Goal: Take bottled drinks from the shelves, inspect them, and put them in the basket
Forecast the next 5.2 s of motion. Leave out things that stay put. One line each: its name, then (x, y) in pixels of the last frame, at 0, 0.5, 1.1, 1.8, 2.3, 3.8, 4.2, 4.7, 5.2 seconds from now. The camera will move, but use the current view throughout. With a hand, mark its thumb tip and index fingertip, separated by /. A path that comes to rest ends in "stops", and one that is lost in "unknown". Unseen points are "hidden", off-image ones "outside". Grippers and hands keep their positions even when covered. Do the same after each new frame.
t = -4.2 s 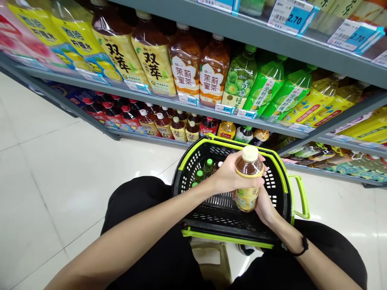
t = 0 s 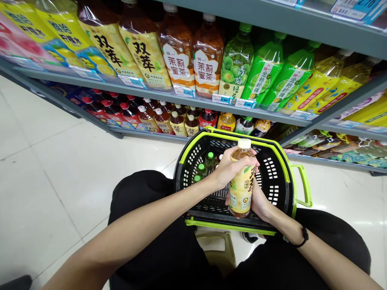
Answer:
yellow-label tea bottle with cream cap: (242, 180) (241, 179) (242, 180) (242, 180) (242, 181) (245, 180) (246, 181) (249, 183) (243, 176)
left hand: (259, 162)/(255, 155) (259, 162)/(256, 155) (259, 161)/(256, 155) (259, 161)/(255, 155) (259, 162)/(255, 155) (269, 181)/(262, 164) (271, 189)/(264, 167) (272, 201)/(268, 178) (267, 171)/(261, 153)
right hand: (248, 168)/(226, 181) (247, 168)/(227, 182) (246, 170)/(227, 180) (246, 169)/(226, 179) (246, 170)/(227, 178) (254, 171)/(245, 158) (250, 174)/(246, 160) (247, 181)/(242, 168) (251, 170)/(232, 169)

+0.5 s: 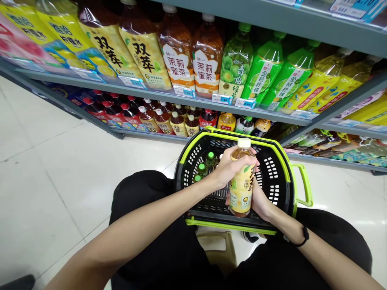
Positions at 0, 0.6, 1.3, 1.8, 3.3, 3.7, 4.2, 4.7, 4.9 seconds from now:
yellow-label tea bottle with cream cap: (242, 179) (242, 179) (242, 180) (242, 180) (245, 180) (246, 181) (249, 182) (244, 176) (240, 167)
left hand: (259, 161)/(256, 155) (259, 161)/(256, 154) (259, 161)/(255, 154) (259, 161)/(256, 155) (269, 181)/(262, 164) (272, 188)/(264, 166) (273, 201)/(268, 178) (267, 170)/(261, 153) (240, 135)/(248, 134)
right hand: (247, 168)/(227, 182) (246, 169)/(227, 180) (247, 169)/(227, 178) (247, 169)/(227, 178) (254, 171)/(246, 158) (251, 174)/(246, 159) (247, 181)/(242, 168) (252, 170)/(233, 169) (254, 168)/(230, 170)

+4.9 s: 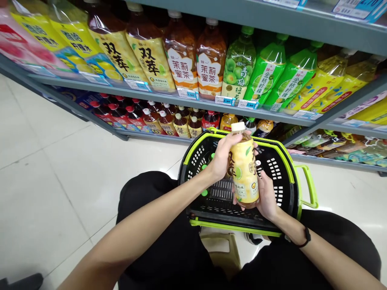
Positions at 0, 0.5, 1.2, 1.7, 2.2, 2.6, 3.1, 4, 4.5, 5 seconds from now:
yellow-label tea bottle with cream cap: (244, 168) (246, 158) (258, 163) (261, 166) (260, 167) (256, 169) (249, 168) (248, 164) (255, 166) (251, 175)
left hand: (244, 136)/(252, 135) (237, 128)/(243, 132) (252, 135)/(244, 134) (254, 136)/(238, 138) (254, 140)/(239, 138) (251, 137)/(244, 139) (246, 135)/(249, 142) (251, 146)/(251, 154) (259, 163)/(252, 167) (257, 176)/(251, 174)
right hand: (258, 168)/(234, 171) (262, 165)/(242, 169) (270, 167)/(248, 174) (273, 169)/(252, 193) (273, 168)/(254, 191) (276, 174)/(247, 181) (252, 190)/(245, 183) (238, 194)/(244, 177) (258, 186)/(261, 165) (264, 187)/(261, 172)

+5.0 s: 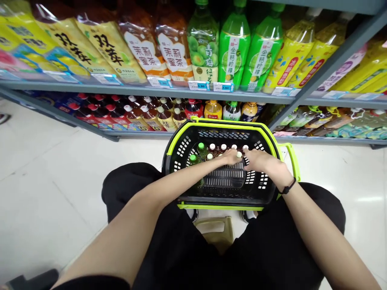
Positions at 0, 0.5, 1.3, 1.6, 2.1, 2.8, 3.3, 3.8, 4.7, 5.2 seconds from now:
yellow-label tea bottle with cream cap: (238, 160) (234, 160) (228, 161) (228, 161) (228, 161) (228, 161) (228, 161) hidden hidden hidden
yellow-label tea bottle with cream cap: hidden hidden outside outside outside outside (296, 86) (237, 157) (221, 147) (214, 162)
left hand: (243, 160)/(238, 159) (235, 164)/(233, 160) (214, 148)/(215, 144) (207, 159)/(206, 155) (210, 164)/(214, 156) (210, 159)/(211, 153) (217, 144)/(211, 150) (239, 143)/(238, 134) (226, 142)/(220, 115) (220, 141)/(218, 140)
right hand: (246, 168)/(244, 155) (241, 164)/(242, 153) (231, 168)/(230, 163) (228, 115)/(224, 116) unknown

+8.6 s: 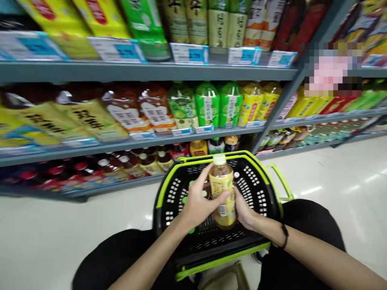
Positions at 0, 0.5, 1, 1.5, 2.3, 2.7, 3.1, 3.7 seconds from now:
yellow-label tea bottle with cream cap: (223, 193) (220, 193) (210, 196) (207, 202) (201, 194) (201, 193) (200, 193) (212, 209)
left hand: (226, 191)/(216, 163) (224, 193)/(216, 164) (218, 180)/(210, 171) (204, 175)/(211, 173) (195, 167)/(194, 156) (194, 172)/(196, 156) (197, 177)/(198, 163) (222, 194)/(219, 176)
right hand: (228, 185)/(210, 193) (224, 185)/(213, 188) (221, 185)/(203, 197) (216, 192)/(199, 227) (210, 208)/(202, 203) (208, 213)/(205, 200) (207, 219)/(205, 198) (208, 238)/(201, 229)

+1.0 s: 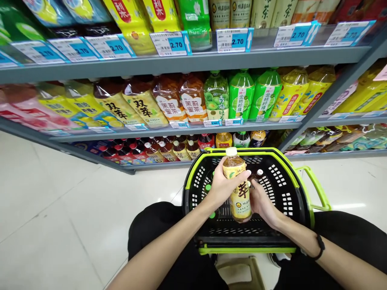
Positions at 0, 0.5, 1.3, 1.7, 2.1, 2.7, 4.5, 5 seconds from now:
yellow-label tea bottle with cream cap: (238, 186) (235, 192) (231, 182) (231, 182) (230, 181) (240, 199) (258, 197) hidden
left hand: (250, 173)/(240, 162) (236, 165)/(241, 164) (228, 155)/(226, 146) (228, 160)/(229, 146) (231, 166)/(231, 152) (255, 187)/(250, 168) (261, 203)/(264, 191) (261, 192)/(263, 185)
right hand: (249, 178)/(230, 186) (243, 184)/(226, 213) (239, 197)/(230, 192) (236, 201)/(232, 189) (235, 207)/(232, 187) (235, 224)/(227, 214) unknown

